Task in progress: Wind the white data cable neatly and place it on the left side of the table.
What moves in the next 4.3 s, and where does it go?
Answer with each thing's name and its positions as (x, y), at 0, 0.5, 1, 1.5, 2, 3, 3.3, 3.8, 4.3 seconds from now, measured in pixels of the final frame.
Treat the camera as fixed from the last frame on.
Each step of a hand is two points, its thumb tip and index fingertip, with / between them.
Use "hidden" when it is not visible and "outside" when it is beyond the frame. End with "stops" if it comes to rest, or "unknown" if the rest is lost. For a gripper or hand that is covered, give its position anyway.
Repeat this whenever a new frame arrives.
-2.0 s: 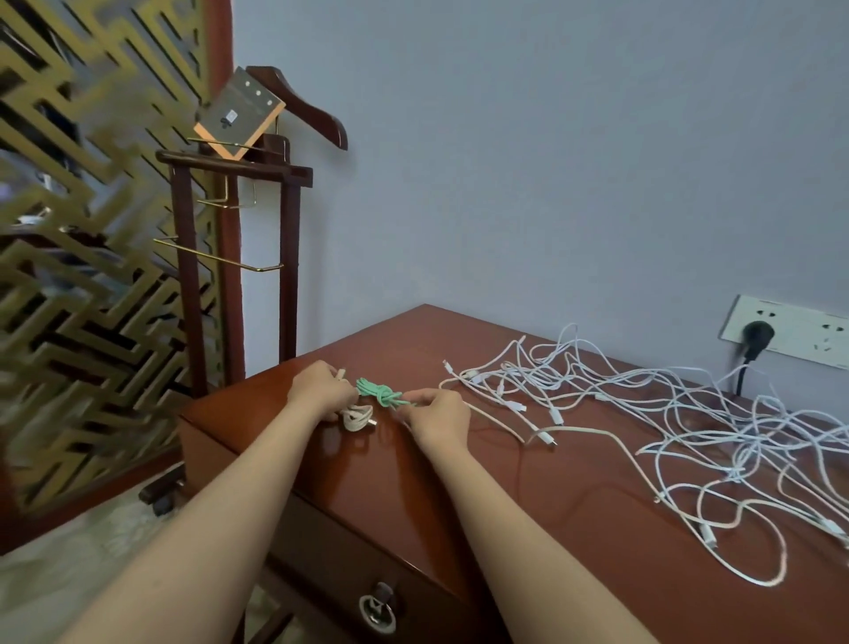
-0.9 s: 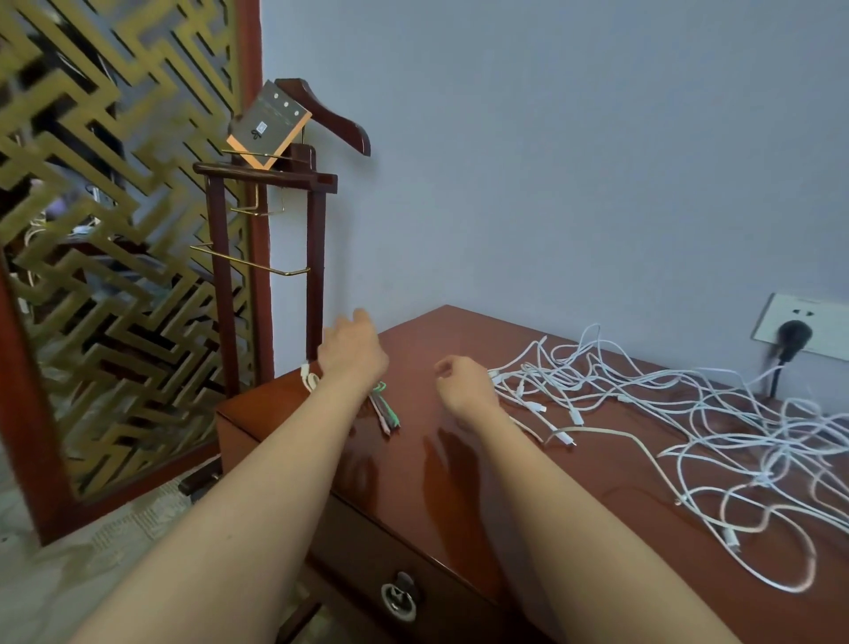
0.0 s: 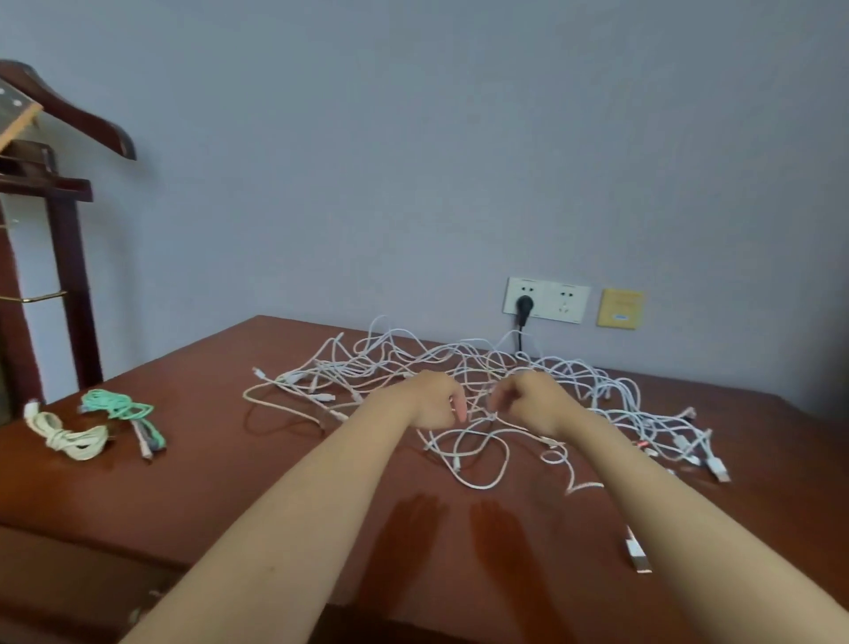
long off-white data cable: (316, 420) (316, 420) (544, 388) (600, 384) (591, 382) (590, 389) (588, 400) (597, 406) (543, 417)
left hand: (446, 408)/(466, 418) (500, 436)/(512, 425) (533, 398)/(535, 388) (518, 382)/(517, 399) (556, 374)/(562, 395) (552, 379)/(559, 390) (541, 418)/(554, 416) (541, 419)/(546, 421) (511, 376)/(531, 380)
right hand: (520, 408)/(489, 412) (569, 444)/(567, 460) (538, 404)/(529, 371) (661, 390)/(646, 384) (571, 373)/(566, 380) (566, 388)/(560, 405) (580, 406)/(570, 414) (618, 412)/(606, 397) (551, 423)/(550, 438)

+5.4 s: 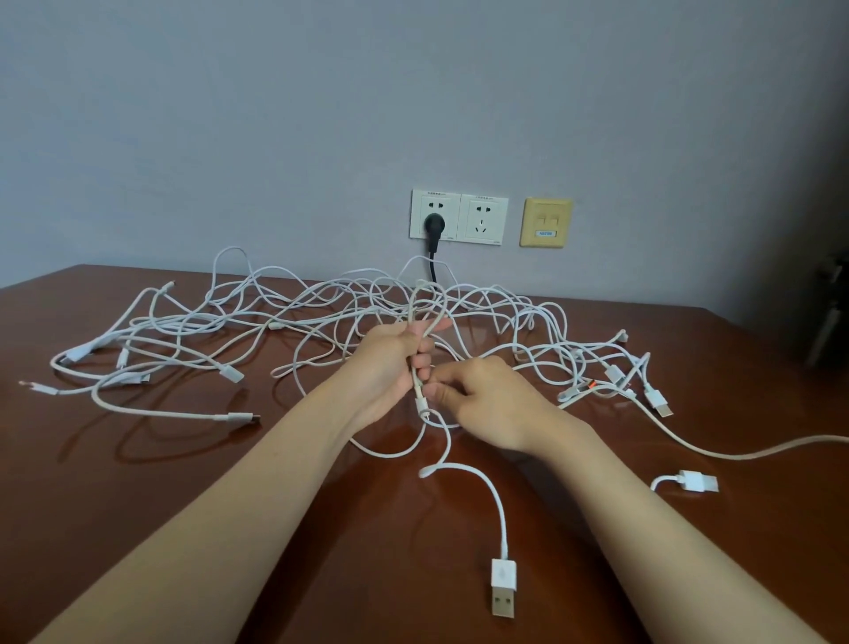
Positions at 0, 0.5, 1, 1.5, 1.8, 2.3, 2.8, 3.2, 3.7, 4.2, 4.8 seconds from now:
long off-white data cable: (419, 372) (416, 361) (452, 361) (443, 344) (437, 333) (448, 333) (448, 342) (409, 319) (430, 309) (443, 312) (417, 305)
left hand: (421, 325)/(452, 327) (382, 323)/(389, 319) (459, 349)/(478, 357) (444, 346)/(466, 355) (428, 340)/(443, 350) (474, 339)/(483, 345) (471, 346)/(464, 372) (400, 303)/(415, 316) (442, 311)/(466, 316) (453, 322)/(468, 349) (416, 298)/(432, 321)
right hand: (424, 384)/(450, 411) (453, 351)/(459, 367) (461, 331)/(450, 327) (481, 322)/(461, 311) (471, 323)/(460, 337) (478, 304)/(486, 316) (463, 317)/(463, 343) (469, 331)/(460, 338) (474, 331)/(462, 349) (460, 333)/(447, 337) (442, 336)/(447, 356)

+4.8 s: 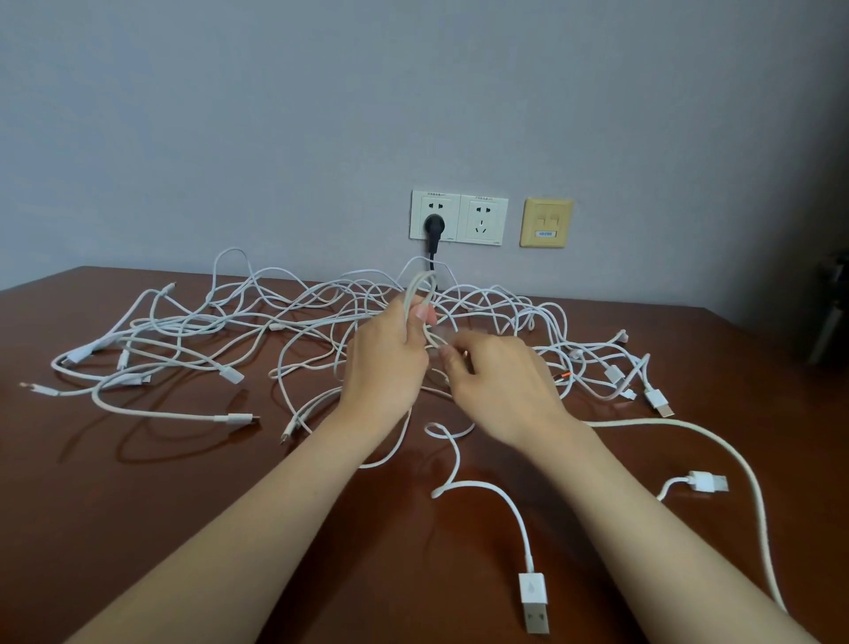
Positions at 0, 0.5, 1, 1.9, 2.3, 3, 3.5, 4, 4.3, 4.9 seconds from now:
long off-white data cable: (417, 305) (375, 317) (380, 306) (439, 349) (439, 335) (448, 338) (445, 331) (410, 309) (424, 308) (400, 303)
left hand: (416, 299)/(431, 321) (376, 292)/(394, 297) (389, 283)/(408, 308) (490, 360)/(464, 366) (466, 339)/(478, 350) (460, 335)/(466, 344) (466, 326)/(469, 325) (425, 299)/(440, 317) (437, 303)/(458, 313) (408, 298)/(432, 314)
right hand: (441, 336)/(446, 356) (444, 339)/(476, 367) (450, 367)/(449, 371) (458, 346)/(474, 334) (469, 325)/(476, 338) (504, 301)/(499, 320) (478, 316)/(473, 338) (449, 321)/(454, 367) (452, 339)/(451, 369) (440, 348)/(444, 368)

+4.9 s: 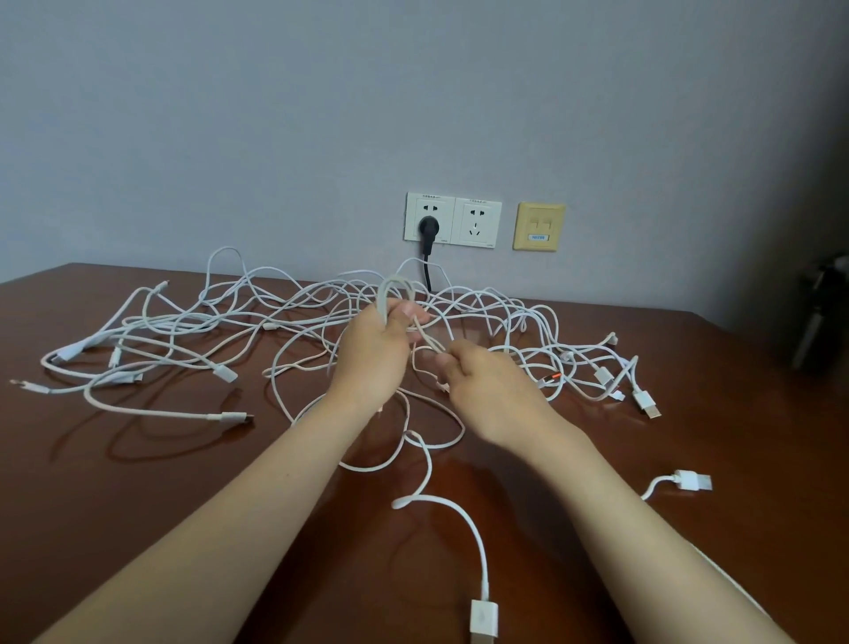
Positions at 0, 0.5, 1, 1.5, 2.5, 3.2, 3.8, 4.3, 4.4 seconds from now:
long off-white data cable: (395, 304) (379, 317) (375, 318) (370, 311) (438, 355) (442, 350) (460, 382) (476, 356) (474, 351)
left hand: (403, 299)/(427, 315) (386, 287)/(402, 298) (379, 286)/(396, 301) (382, 292)/(403, 312) (464, 348)/(467, 365) (464, 351)/(479, 359) (488, 346)/(505, 382) (470, 362)/(465, 387) (458, 355)/(454, 376)
right hand: (434, 349)/(437, 368) (423, 342)/(425, 338) (432, 360)/(433, 376) (417, 348)/(421, 354) (477, 329)/(454, 321) (442, 311)/(463, 338) (491, 308)/(497, 351) (491, 301)/(507, 343) (484, 292)/(498, 336)

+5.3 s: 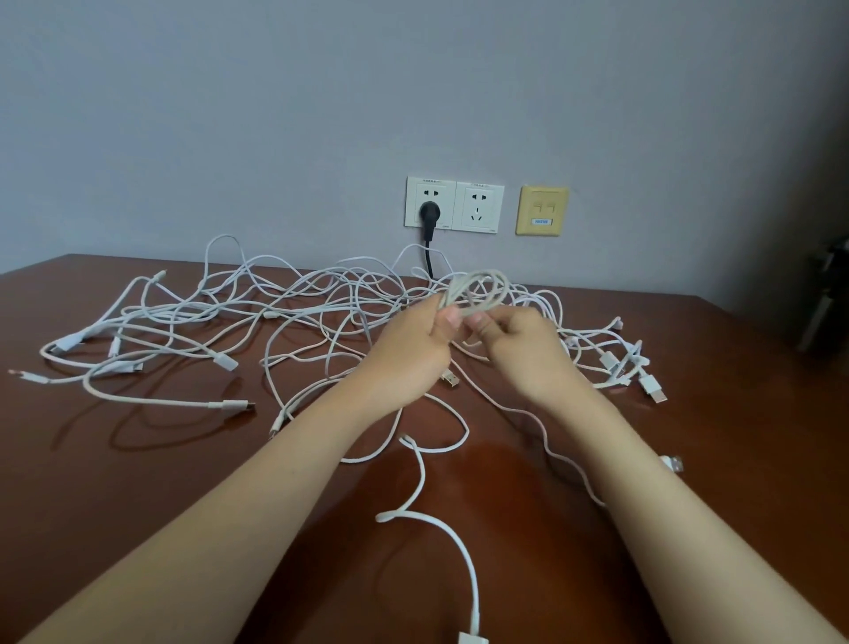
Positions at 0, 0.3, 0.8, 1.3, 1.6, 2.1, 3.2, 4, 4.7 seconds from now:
long off-white data cable: (468, 296) (435, 288) (482, 357) (477, 298) (428, 287) (448, 332) (483, 310) (449, 330) (500, 319)
left hand: (458, 297)/(466, 326) (418, 294)/(428, 327) (448, 348)/(467, 335) (454, 295)/(471, 292) (405, 294)/(409, 303) (430, 333)/(432, 317) (464, 313)/(462, 296) (437, 332)/(443, 320) (470, 330)/(477, 319)
right hand: (466, 308)/(461, 341) (440, 337)/(441, 339) (456, 322)/(474, 335) (473, 306)/(476, 337) (433, 334)/(439, 351) (454, 312)/(445, 314) (474, 320)/(472, 346) (448, 328)/(447, 331) (494, 307)/(487, 311)

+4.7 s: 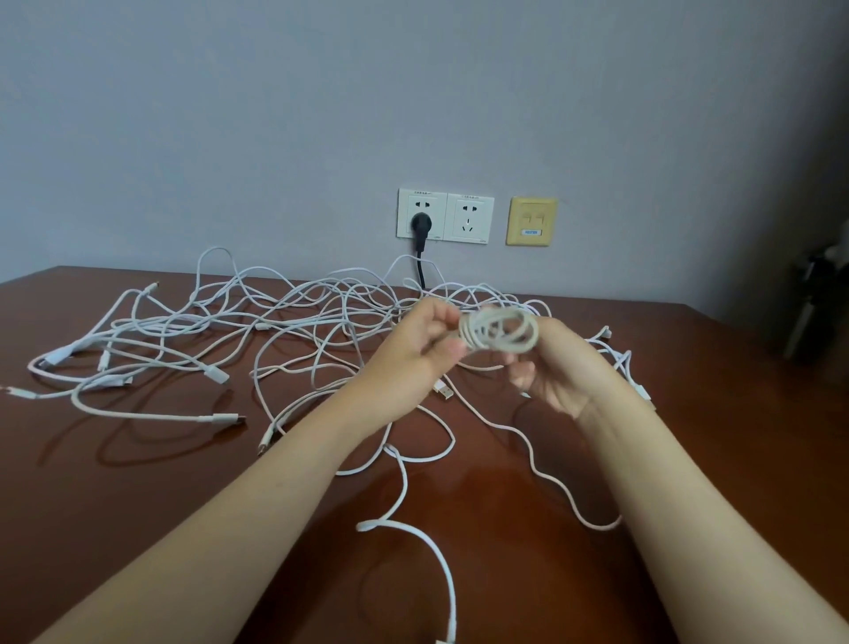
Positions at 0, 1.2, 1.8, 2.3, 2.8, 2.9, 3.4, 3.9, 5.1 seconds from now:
long off-white data cable: (488, 331) (473, 334) (426, 324) (441, 316) (453, 315) (456, 315) (464, 318) (472, 329) (467, 313)
left hand: (460, 341)/(466, 331) (476, 346)/(496, 299) (442, 334)/(434, 323) (436, 342)/(445, 297) (463, 335)/(469, 288) (466, 336)/(471, 287) (480, 330)/(479, 286) (465, 349)/(479, 300) (444, 326)/(463, 307)
right hand: (482, 319)/(476, 323) (467, 314)/(470, 297) (425, 325)/(420, 316) (463, 299)/(458, 316) (468, 300)/(469, 311) (468, 304)/(470, 314) (463, 313)/(470, 316) (473, 316)/(483, 338) (455, 309)/(459, 348)

